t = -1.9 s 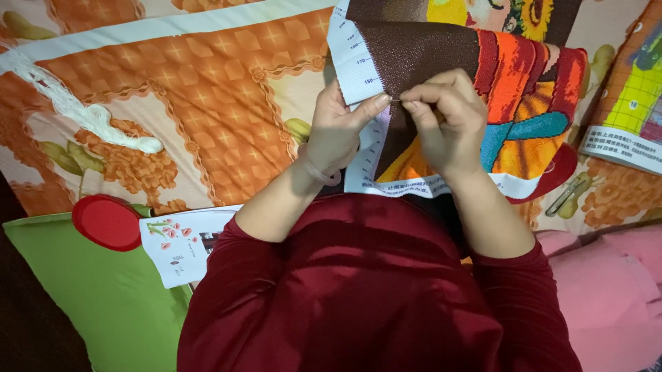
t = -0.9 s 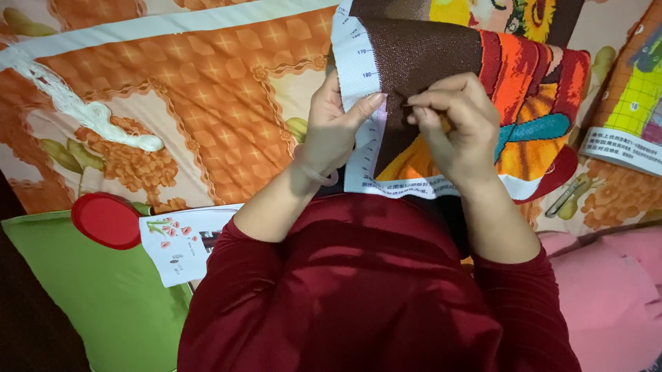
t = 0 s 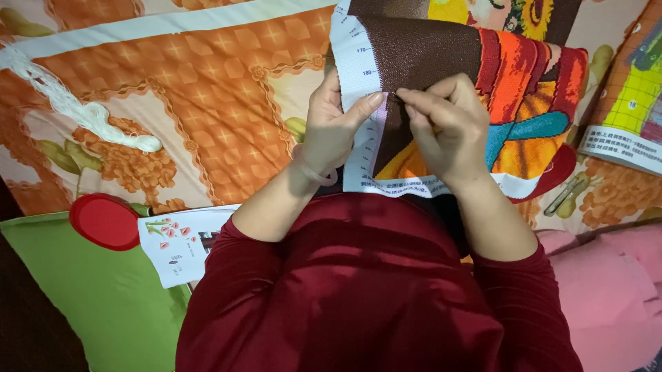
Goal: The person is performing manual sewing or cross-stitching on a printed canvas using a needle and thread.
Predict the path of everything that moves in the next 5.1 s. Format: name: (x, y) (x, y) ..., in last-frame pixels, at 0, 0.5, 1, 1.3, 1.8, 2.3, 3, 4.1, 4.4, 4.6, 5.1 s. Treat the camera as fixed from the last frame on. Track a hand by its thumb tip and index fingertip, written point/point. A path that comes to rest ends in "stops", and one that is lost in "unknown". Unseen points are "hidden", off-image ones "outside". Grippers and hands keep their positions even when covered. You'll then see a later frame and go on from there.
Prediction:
sewing needle with brown thread: (393, 93) (391, 94) (393, 97) (393, 99) (394, 100) (385, 94) (430, 107) (389, 93) stops
left hand: (378, 102)/(372, 68) (378, 103)/(374, 68) (379, 102)/(372, 70) (379, 103)/(372, 75) (379, 104)/(373, 75) (385, 97)/(376, 75) (386, 89)/(373, 69) (387, 95)/(373, 74) (388, 95)/(373, 75) (388, 96)/(375, 75) (379, 104)/(373, 69)
right hand: (410, 103)/(402, 92) (409, 107)/(401, 93) (409, 99)/(404, 93) (409, 97)/(404, 95) (406, 97)/(403, 96) (391, 87)/(386, 91) (448, 102)/(442, 106) (417, 103)/(396, 92) (413, 105)/(396, 90) (415, 100)/(393, 90) (406, 95)/(402, 87)

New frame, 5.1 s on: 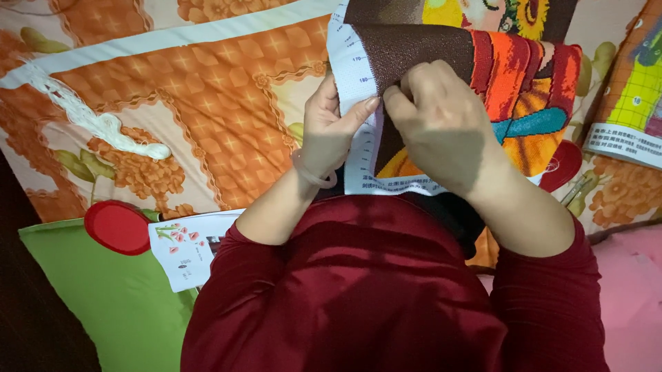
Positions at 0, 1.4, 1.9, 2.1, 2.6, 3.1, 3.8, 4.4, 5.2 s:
printed cross-stitch canvas: (471, 72) (507, 95) (614, 104) (629, 77) outside (658, 84) (650, 66) (655, 81) (634, 78)
sewing needle with brown thread: (382, 97) hidden hidden hidden hidden hidden (582, 120) (535, 102) (506, 97)
left hand: (374, 106)/(367, 72) (381, 109)/(377, 83) (492, 128)/(541, 124) (495, 98)/(504, 87) (494, 84)/(507, 69) (500, 82)/(513, 67) (494, 121)/(510, 68) (495, 109)/(506, 73) (484, 106)/(496, 51)
right hand: (399, 95)/(394, 88) (444, 201)/(439, 182) outside unknown

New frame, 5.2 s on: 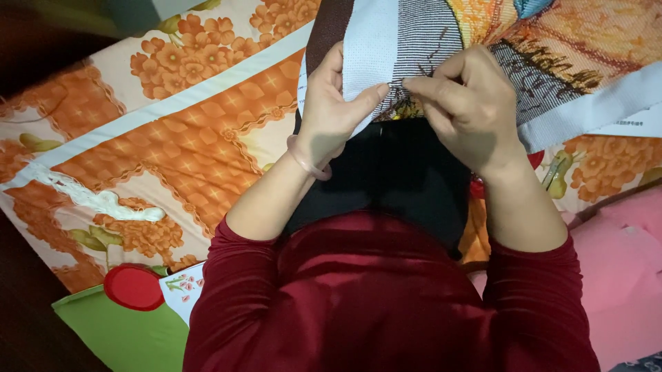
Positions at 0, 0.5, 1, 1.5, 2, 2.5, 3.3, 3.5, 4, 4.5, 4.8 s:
sewing needle with brown thread: (399, 83) (396, 84) (394, 85) (397, 91) (413, 82) (430, 74) (367, 161) (363, 160) (385, 126) (409, 91) (399, 94)
left hand: (383, 94)/(373, 46) (380, 94)/(373, 45) (382, 96)/(374, 46) (386, 98)/(376, 57) (390, 100)/(378, 67) (388, 98)/(378, 56) (389, 101)/(378, 68) (390, 102)/(380, 70) (390, 109)/(386, 71) (386, 100)/(377, 64) (383, 100)/(375, 62)
right hand: (419, 86)/(410, 82) (418, 88)/(407, 83) (414, 92)/(406, 83) (400, 90)/(407, 74) (394, 81)/(398, 85) (441, 70)/(442, 67) (373, 155)/(371, 147) (367, 151)/(369, 148) (396, 137)/(393, 140) (417, 89)/(421, 85) (416, 93)/(410, 89)

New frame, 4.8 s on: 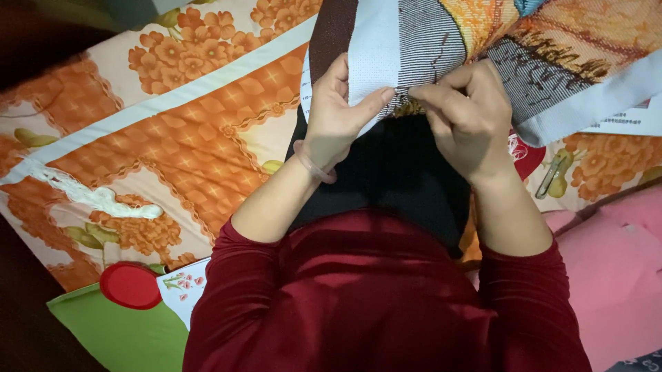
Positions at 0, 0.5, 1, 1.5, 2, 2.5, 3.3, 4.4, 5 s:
printed cross-stitch canvas: (491, 43) (489, 43) (490, 44) (492, 44) (489, 47) (491, 50) (485, 58) stops
sewing needle with brown thread: (404, 92) (401, 93) (401, 102) (425, 93) (429, 111) (407, 129) (403, 123) stops
left hand: (388, 97)/(380, 59) (388, 99)/(380, 58) (395, 106)/(384, 78) (395, 105)/(390, 71) (388, 94)/(389, 60) (389, 98)/(388, 62) (389, 110)/(385, 74) (395, 105)/(391, 85) (394, 105)/(391, 85)
right hand: (422, 91)/(416, 87) (416, 97)/(413, 93) (403, 104)/(410, 88) (435, 87)/(442, 86) (439, 109)/(448, 104) (416, 132)/(417, 126) (405, 131)/(409, 121) (399, 126)/(402, 122) (398, 130)/(402, 124)

